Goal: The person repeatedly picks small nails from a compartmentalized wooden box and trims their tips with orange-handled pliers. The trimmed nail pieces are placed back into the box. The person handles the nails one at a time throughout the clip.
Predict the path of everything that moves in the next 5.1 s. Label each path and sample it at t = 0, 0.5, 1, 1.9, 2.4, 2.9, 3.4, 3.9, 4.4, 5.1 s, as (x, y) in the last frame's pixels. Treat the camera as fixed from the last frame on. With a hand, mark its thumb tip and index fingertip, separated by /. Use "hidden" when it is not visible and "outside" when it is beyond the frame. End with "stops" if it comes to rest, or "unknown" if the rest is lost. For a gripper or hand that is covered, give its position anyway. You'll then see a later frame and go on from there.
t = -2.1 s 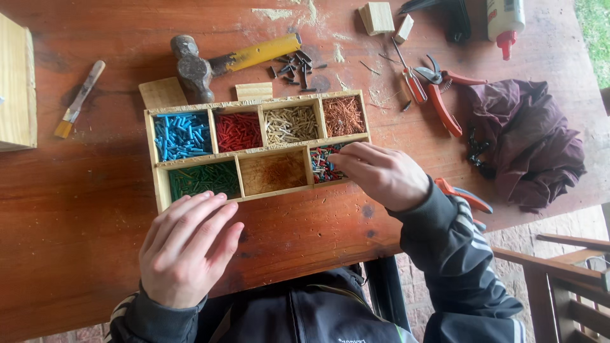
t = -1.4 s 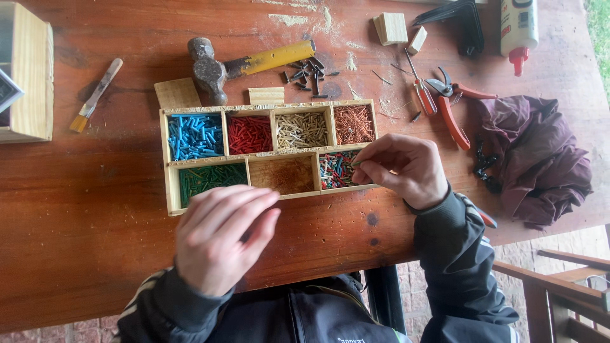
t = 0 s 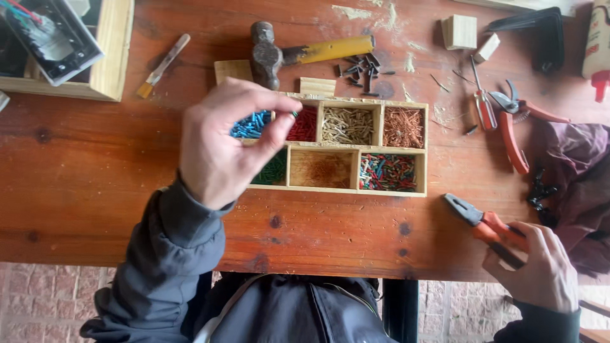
orange-handled combination pliers: (486, 226) (553, 217) (459, 218) (444, 216) (404, 225) (410, 228) (462, 212) (511, 195) (546, 183) (562, 182)
small green nail-like piece: (295, 113) (363, 181) (376, 187) (375, 192) (312, 175) (258, 160) hidden hidden hidden hidden
left hand: (291, 112)/(297, 111) (358, 183)/(361, 181) (369, 184)/(374, 187) (371, 192)/(373, 190) (310, 187)/(306, 194) (250, 159)/(251, 159) (250, 165)/(246, 159) (352, 179)/(344, 179) (384, 152)/(372, 168) (388, 156)/(375, 167)
right hand: (493, 254)/(512, 224) (522, 227)/(521, 215) (436, 249)/(416, 233) (425, 255)/(399, 242) (426, 256)/(402, 238) (441, 258)/(421, 238) (476, 247)/(461, 221) (472, 224)/(487, 192) (466, 220)/(482, 194) (464, 221)/(479, 193)

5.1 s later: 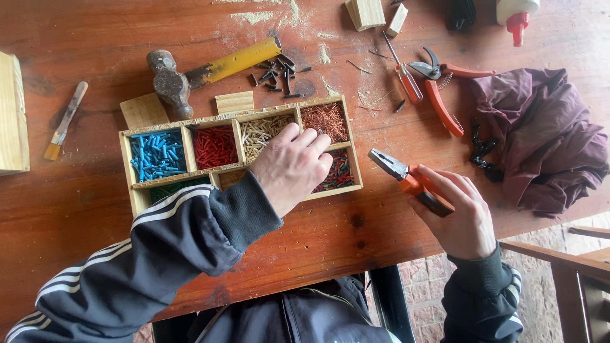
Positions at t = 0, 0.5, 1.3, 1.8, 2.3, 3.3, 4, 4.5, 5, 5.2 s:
orange-handled combination pliers: (411, 180) (410, 183) (410, 183) (407, 183) (403, 179) (404, 180) (400, 181) stops
small red nail-like piece: hidden hidden (325, 162) (300, 188) (270, 200) (229, 138) hidden hidden hidden hidden
left hand: (321, 156)/(313, 170) (329, 163)/(329, 162) (319, 163)/(326, 157) (292, 193)/(294, 188) (263, 198)/(262, 191) (221, 138)/(222, 139) (295, 167)/(284, 180) (299, 167)/(303, 176) (302, 170)/(308, 175) (304, 168)/(307, 174)
right hand: (413, 199)/(418, 169) (409, 203)/(418, 167) (408, 204)/(415, 172) (411, 201)/(413, 174) (404, 201)/(415, 170) (402, 206)/(413, 172) (401, 202)/(411, 173) (393, 207)/(409, 171) stops

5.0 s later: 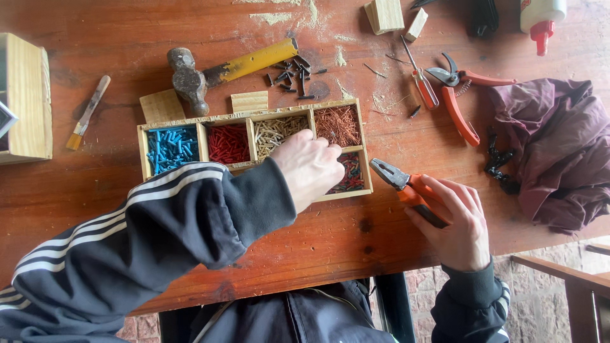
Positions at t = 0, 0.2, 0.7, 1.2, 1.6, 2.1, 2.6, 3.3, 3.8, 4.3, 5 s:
small green nail-like piece: hidden hidden hidden hidden hidden (313, 154) (239, 166) (216, 177) (186, 189) (190, 195) hidden
left hand: (315, 169)/(321, 175) (318, 168)/(320, 174) (318, 168)/(315, 171) (316, 183)/(318, 174) (327, 182)/(328, 173) (307, 159)/(306, 156) (234, 170)/(230, 174) (207, 177)/(209, 178) (183, 194)/(179, 196) stops
right hand: (405, 214)/(424, 178) (405, 213)/(424, 178) (406, 214)/(424, 178) (409, 216)/(425, 177) (343, 197)/(350, 175) (352, 173)/(349, 172) (317, 178)/(312, 175) (324, 181)/(320, 179) (391, 183)/(388, 180) (391, 188)/(388, 185) (327, 177)/(315, 169)

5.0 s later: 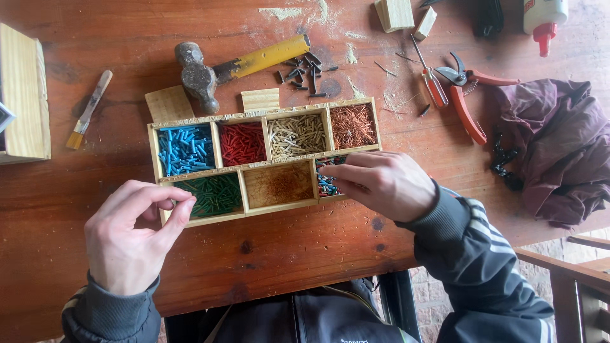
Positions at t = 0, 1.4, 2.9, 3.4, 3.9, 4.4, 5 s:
orange-handled combination pliers: (425, 196) (425, 196) (425, 196) (425, 196) (423, 193) (401, 231) (342, 220)
small dark copper-tipped nail-like piece: hidden hidden (338, 166) (333, 177) (316, 188) (297, 197) (292, 205)
left hand: (188, 198)/(188, 198) (191, 201)/(193, 202) (330, 171)/(326, 173) (327, 177)/(323, 183) (313, 193)/(311, 196) (293, 201)/(292, 203) (289, 213)/(290, 219)
right hand: (337, 179)/(325, 171) (334, 179)/(337, 175) (358, 169)/(348, 160) (414, 212)/(430, 168) (430, 206)/(433, 183) (404, 223)/(391, 186) (359, 230)/(346, 197)

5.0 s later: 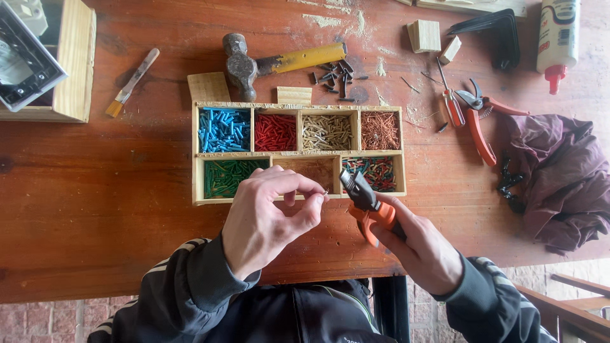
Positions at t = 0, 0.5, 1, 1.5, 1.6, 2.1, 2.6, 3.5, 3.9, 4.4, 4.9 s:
left hand: (322, 199)/(321, 206) (315, 195)/(314, 200) (314, 193)/(312, 196) (315, 194)/(312, 199) (314, 194)/(311, 199) (318, 194)/(313, 200) (320, 194)/(315, 201) (318, 194)/(313, 202) (320, 195)/(314, 202) (316, 197)/(310, 205) (316, 192)/(308, 200)

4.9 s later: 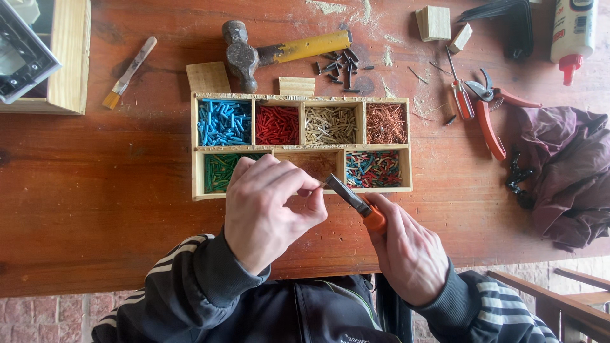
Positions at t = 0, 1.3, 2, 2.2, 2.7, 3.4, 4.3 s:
orange-handled combination pliers: (371, 215) (387, 207) (372, 203) (369, 207) (364, 208) stops
small dark copper-tipped nail-like piece: (322, 185) (320, 184) (309, 177) (313, 178) (316, 178) stops
left hand: (318, 187)/(311, 194) (317, 183)/(310, 187) (306, 178)/(300, 183) (312, 178)/(304, 184) (310, 180)/(302, 192) (313, 178)/(303, 188) (315, 182)/(308, 186)
right hand: (373, 224)/(372, 198) (386, 218)/(386, 191) (377, 219)/(375, 189) (371, 224)/(370, 194) (366, 225)/(365, 190) (361, 224)/(363, 199) (366, 222)/(364, 196)

